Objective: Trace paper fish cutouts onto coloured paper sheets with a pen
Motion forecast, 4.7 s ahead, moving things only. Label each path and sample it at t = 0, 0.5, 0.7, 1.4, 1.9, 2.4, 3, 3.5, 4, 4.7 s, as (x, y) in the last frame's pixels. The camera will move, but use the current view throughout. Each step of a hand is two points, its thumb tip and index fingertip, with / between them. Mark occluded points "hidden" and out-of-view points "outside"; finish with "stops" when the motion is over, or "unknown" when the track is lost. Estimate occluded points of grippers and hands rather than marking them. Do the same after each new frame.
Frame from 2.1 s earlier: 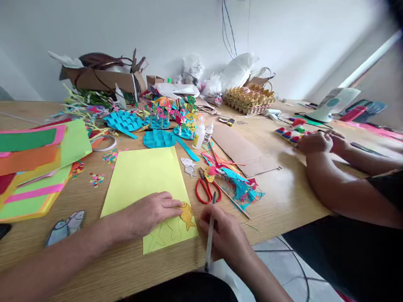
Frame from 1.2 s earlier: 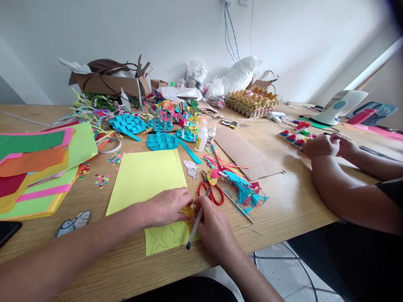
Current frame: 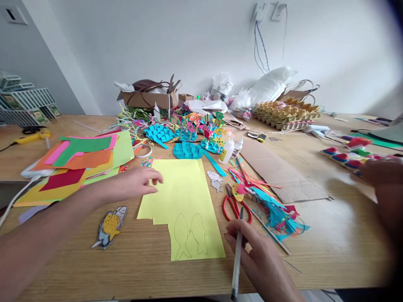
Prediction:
clear pen with black ends: (238, 252) (255, 253) (252, 252) (235, 229) (228, 234) (222, 235) (220, 235) (231, 244) (223, 243) (222, 239)
grey striped fish cutout: (216, 185) (217, 185) (217, 183) (218, 219) (212, 227) (211, 228) (214, 229) (213, 229) stops
left hand: (155, 188)/(160, 187) (221, 187)/(221, 182) (221, 185)/(222, 181) (212, 218)/(220, 215) (206, 218)/(211, 221) (205, 213)/(211, 223) (202, 228)/(219, 231) (200, 228)/(216, 231) (198, 220)/(215, 229) (197, 217)/(214, 230)
right hand: (228, 235)/(228, 242) (242, 243)/(241, 252) (241, 241)/(239, 249) (227, 216)/(229, 218) (221, 226)/(223, 225) (222, 226)/(219, 224) (220, 224)/(215, 220) (231, 233)/(224, 232) (224, 233)/(214, 232) (222, 228)/(212, 228)

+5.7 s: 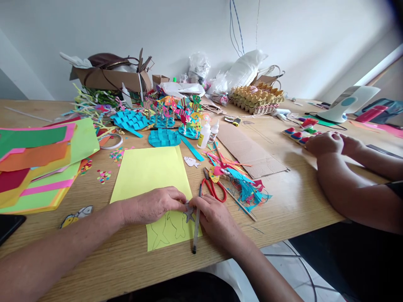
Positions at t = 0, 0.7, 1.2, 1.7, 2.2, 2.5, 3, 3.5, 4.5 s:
clear pen with black ends: (198, 218) (207, 223) (201, 219) (201, 218) (201, 217) (201, 217) (201, 217) (232, 223) (207, 194)
left hand: (179, 207)/(195, 214) (176, 208)/(192, 214) (176, 209)/(198, 211) (176, 202)/(192, 212) (175, 202)/(192, 211) (177, 202)/(191, 211) (178, 208)/(194, 209) (180, 208)/(196, 213) (171, 216)/(187, 210)
right hand: (196, 208)/(188, 210) (204, 213)/(200, 216) (198, 209)/(192, 209) (198, 208)/(191, 210) (198, 207)/(191, 209) (199, 208)/(191, 209) (199, 207)/(191, 210) (212, 201)/(209, 208) (193, 201)/(191, 201)

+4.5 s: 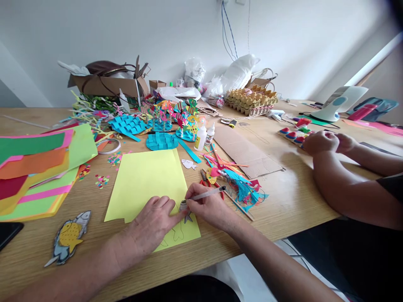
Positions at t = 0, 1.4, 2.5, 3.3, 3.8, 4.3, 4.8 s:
clear pen with black ends: (204, 195) (202, 198) (207, 226) (206, 226) (206, 226) (207, 226) (216, 224)
left hand: (169, 219)/(185, 212) (171, 220)/(184, 213) (169, 217)/(189, 209) (169, 217)/(187, 209) (165, 206)/(183, 208) (170, 215)/(183, 214) (170, 214)/(183, 215)
right hand: (191, 203)/(188, 203) (187, 210)/(185, 209) (194, 217)/(185, 208) (193, 218)/(185, 208) (193, 218)/(185, 208) (194, 216)/(187, 208) (203, 209)/(196, 202)

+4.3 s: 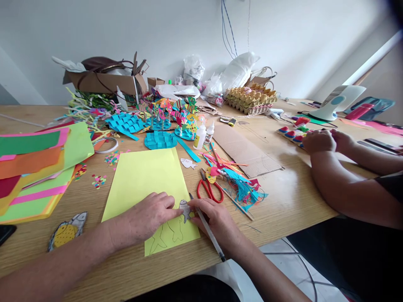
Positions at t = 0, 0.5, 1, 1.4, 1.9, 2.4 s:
clear pen with black ends: (207, 226) (216, 225) (217, 226) (217, 228) (218, 229) (220, 229)
left hand: (169, 215)/(182, 214) (169, 214)/(182, 215) (157, 185)/(175, 187) (172, 204)/(185, 200) (182, 212)/(186, 207) (182, 210)/(189, 204)
right hand: (193, 216)/(186, 208) (203, 209)/(195, 202) (204, 211)/(197, 204) (206, 209)/(198, 204) (208, 212)/(198, 206) (208, 208)/(199, 204)

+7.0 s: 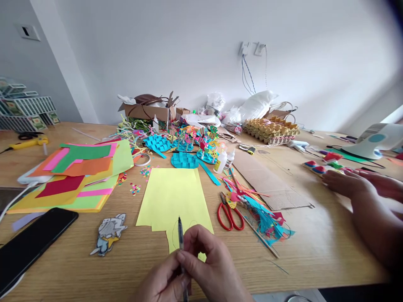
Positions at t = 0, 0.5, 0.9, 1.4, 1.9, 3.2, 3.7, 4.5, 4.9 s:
clear pen with black ends: (182, 256) (135, 226) (156, 231) (156, 228) (156, 226) (175, 212) (172, 204) (182, 211) (184, 204)
yellow paper sheet with fish outlines: (174, 207) (174, 207) (174, 207) (175, 210) (176, 208) (241, 229) (285, 220) (251, 190) (251, 190)
left hand: (196, 278)/(196, 267) (135, 229)/(134, 251) (157, 232)/(159, 254) (158, 228)/(162, 248) (157, 229)/(160, 247) (181, 214)/(181, 228) (177, 208)/(179, 219) (185, 213)/(194, 214) (169, 230)/(176, 214)
right hand: (176, 252)/(182, 253) (227, 231)/(222, 216) (225, 232)/(221, 218) (219, 228)/(216, 217) (206, 214)/(204, 208) (289, 243)/(272, 213) (317, 222)/(301, 211) (206, 233)/(200, 235) (188, 217)/(183, 217)

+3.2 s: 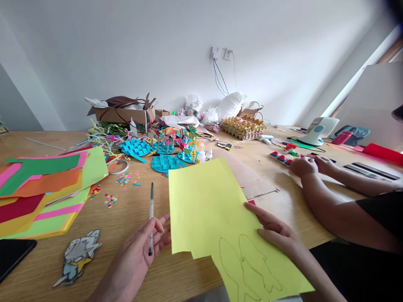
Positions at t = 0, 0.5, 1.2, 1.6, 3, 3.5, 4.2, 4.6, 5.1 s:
clear pen with black ends: (151, 218) (147, 211) (159, 216) (165, 207) hidden hidden (185, 206) (183, 200) (185, 204)
yellow paper sheet with fish outlines: (220, 222) (257, 206) (228, 184) stops
dark green paper sheet: (43, 167) (43, 167) (43, 167) (43, 167) (39, 162) (40, 155) (81, 167) (148, 219) (146, 240)
left hand: (158, 220)/(159, 234) (153, 213)/(157, 225) (162, 218)/(173, 216) (146, 238)/(155, 220) (25, 167)/(22, 164) (19, 154)/(16, 151) (75, 136)/(60, 152) (141, 164)/(147, 176) (141, 209)/(151, 199)
right hand: (257, 227)/(245, 202) (280, 204)/(268, 197) (185, 233)/(179, 236) (169, 220)/(164, 221) unknown

